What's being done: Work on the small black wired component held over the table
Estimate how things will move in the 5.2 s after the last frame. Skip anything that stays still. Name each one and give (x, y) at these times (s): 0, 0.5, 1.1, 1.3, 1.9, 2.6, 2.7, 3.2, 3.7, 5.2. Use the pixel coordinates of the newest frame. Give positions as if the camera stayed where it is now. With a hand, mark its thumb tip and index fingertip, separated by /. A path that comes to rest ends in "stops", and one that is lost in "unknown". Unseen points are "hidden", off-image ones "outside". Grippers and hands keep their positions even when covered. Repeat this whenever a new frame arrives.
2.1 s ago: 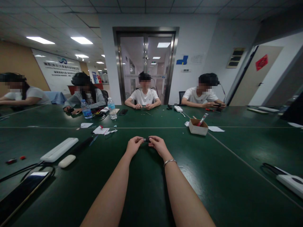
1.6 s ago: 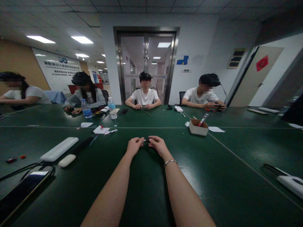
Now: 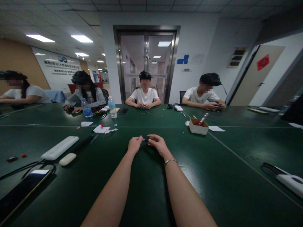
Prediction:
left hand: (142, 136)/(141, 144) (142, 135)/(142, 144) (145, 138)/(145, 137) (144, 137)/(144, 141) (143, 135)/(142, 143) (143, 135)/(144, 142) (143, 136)/(143, 142) (144, 137)/(144, 138) (144, 136)/(143, 141) (143, 135)/(142, 142)

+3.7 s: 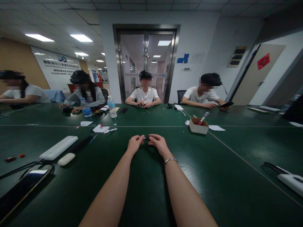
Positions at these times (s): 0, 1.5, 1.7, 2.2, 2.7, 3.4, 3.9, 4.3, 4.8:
left hand: (144, 136)/(143, 141) (143, 135)/(142, 141) (144, 136)/(143, 140) (143, 135)/(144, 140) (146, 139)/(145, 136) stops

